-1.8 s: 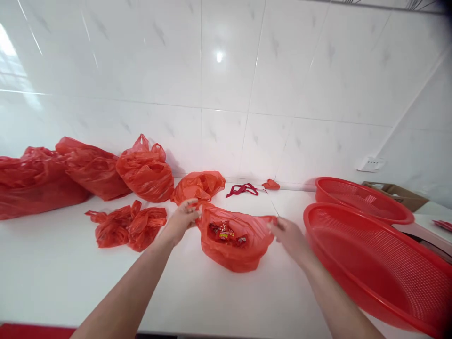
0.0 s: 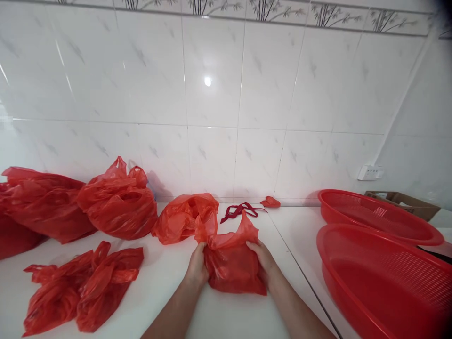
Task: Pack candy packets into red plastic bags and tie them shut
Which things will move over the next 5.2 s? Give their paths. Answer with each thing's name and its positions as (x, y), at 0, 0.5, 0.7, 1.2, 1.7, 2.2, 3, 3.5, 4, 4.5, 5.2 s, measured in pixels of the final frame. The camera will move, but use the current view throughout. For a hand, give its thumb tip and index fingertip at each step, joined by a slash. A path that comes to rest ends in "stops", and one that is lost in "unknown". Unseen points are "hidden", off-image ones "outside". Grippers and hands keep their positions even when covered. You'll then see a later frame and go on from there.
red plastic bag of candy packets: (233, 264) (231, 270) (230, 271) (237, 275) (234, 281) (234, 286) (233, 284) (233, 289) (233, 290) (243, 290) (235, 283)
left hand: (211, 243)/(212, 240) (218, 240)/(219, 238) (211, 238)/(216, 241) (224, 249)/(222, 248) (210, 238)/(213, 254) (214, 243)/(215, 259) (219, 248)/(217, 254) (213, 241)/(218, 247) (224, 249)/(226, 240) (231, 269)/(247, 260) (218, 248)/(220, 245)
right hand: (247, 242)/(244, 237) (239, 242)/(233, 244) (235, 245)/(231, 243) (245, 235)/(251, 247) (237, 246)/(238, 248) (234, 243)/(232, 260) (233, 255)/(234, 258) (227, 256)/(226, 238) (230, 245)/(233, 258) (235, 242)/(234, 250) (236, 253)/(232, 248)

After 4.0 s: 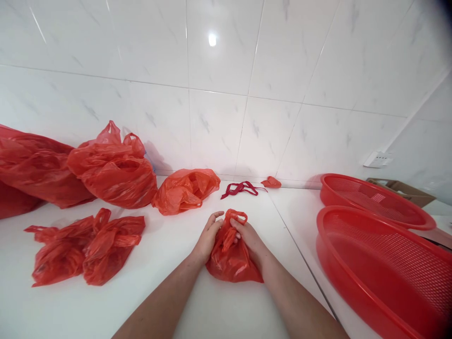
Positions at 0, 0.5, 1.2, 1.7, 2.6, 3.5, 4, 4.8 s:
red plastic bag of candy packets: (232, 257) (241, 258) (234, 251) (234, 252) (235, 233) (220, 237) (68, 242) (51, 251)
left hand: (225, 221)/(227, 214) (231, 239)/(249, 233) (219, 221)/(222, 218) (229, 226)/(231, 230) (208, 214)/(210, 217) (206, 225)/(213, 216) (77, 242)/(68, 221) (179, 207)/(179, 204)
right hand: (231, 218)/(233, 231) (236, 216)/(235, 223) (237, 226)/(233, 221) (236, 225)/(236, 228) (267, 215)/(269, 210) (240, 220)/(239, 220) (240, 221)/(237, 222) (231, 223)/(224, 218)

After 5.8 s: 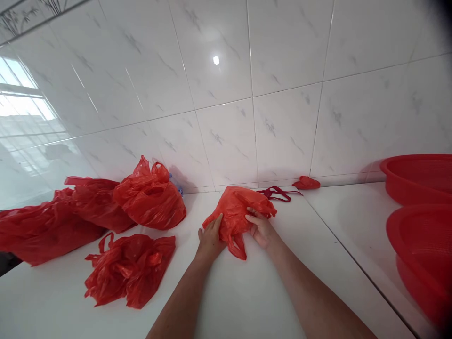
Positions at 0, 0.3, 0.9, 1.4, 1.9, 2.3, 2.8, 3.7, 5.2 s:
empty red plastic bag, crumpled: (242, 215) (249, 231) (261, 225) (260, 236) (275, 239) (262, 226) (272, 234) (261, 240) (272, 256)
empty red plastic bag, flat: (229, 205) (223, 208) (206, 201) (205, 208) stops
left hand: (229, 238)/(223, 214) (216, 231)/(212, 218) (223, 226)/(216, 208) (258, 265)/(260, 263) (251, 262)/(254, 258) (254, 264)/(258, 254) (263, 270)/(265, 282) (248, 256)/(258, 244) unknown
right hand: (246, 216)/(249, 210) (253, 215)/(250, 210) (271, 204)/(266, 216) (276, 226)/(285, 227) (327, 226)/(324, 223) (299, 237)/(300, 240) (294, 250)/(297, 226) (285, 251)/(300, 258) (261, 279)/(244, 265)

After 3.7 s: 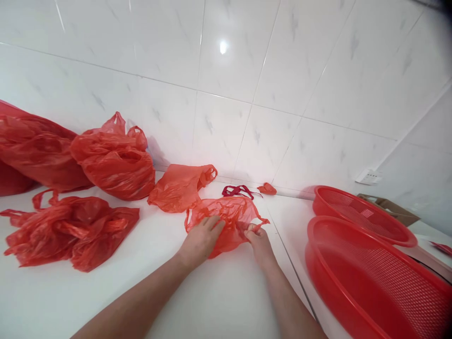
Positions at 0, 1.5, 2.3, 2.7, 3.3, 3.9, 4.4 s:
empty red plastic bag, crumpled: (227, 222) (236, 232) (232, 236) (231, 241) (230, 244) (230, 244) (236, 242)
right hand: (244, 232)/(253, 238) (224, 248)/(213, 237) (236, 233)/(247, 250) (241, 238)/(245, 245) (230, 247)/(235, 226) (230, 258)/(235, 226) (228, 246)/(221, 230)

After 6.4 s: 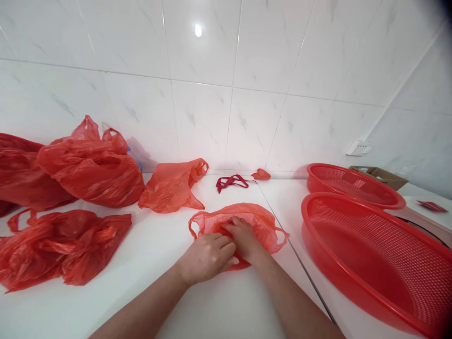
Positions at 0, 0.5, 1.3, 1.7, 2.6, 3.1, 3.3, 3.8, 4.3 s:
empty red plastic bag, crumpled: (237, 234) (231, 230) (225, 228) (230, 232) (225, 240) (225, 242) (219, 242) (218, 234) (218, 233)
left hand: (234, 255)/(226, 259) (228, 247)/(217, 244) unknown
right hand: (226, 236)/(222, 232) (246, 223)/(239, 221) (231, 228)/(226, 219) (236, 234)/(232, 225) (245, 214)/(239, 221) (246, 216)/(241, 214) (254, 210)/(247, 208) (283, 202)/(274, 199) (284, 208)/(285, 202)

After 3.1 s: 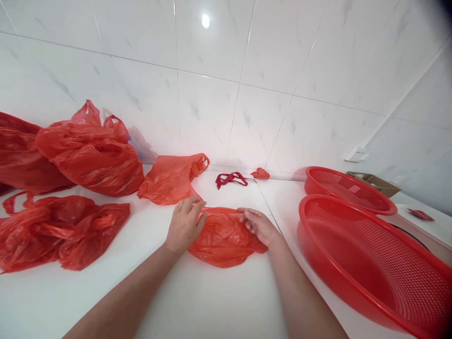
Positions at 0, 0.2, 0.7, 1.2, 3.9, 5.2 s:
empty red plastic bag, crumpled: (225, 236) (219, 236) (217, 228) (218, 228) (218, 226) (210, 245)
red plastic basket with a few candy packets: (349, 191) (349, 191) (349, 191) (349, 191) (279, 184) (265, 194)
left hand: (204, 213)/(206, 205) (197, 209)/(198, 205) (190, 204)/(190, 209) (192, 205)/(193, 207) (190, 207)/(192, 210) (189, 207)/(190, 210)
right hand: (246, 213)/(240, 210) (255, 207)/(248, 205) (283, 201)/(274, 198) (283, 208)/(284, 201) (280, 190)/(278, 187) unknown

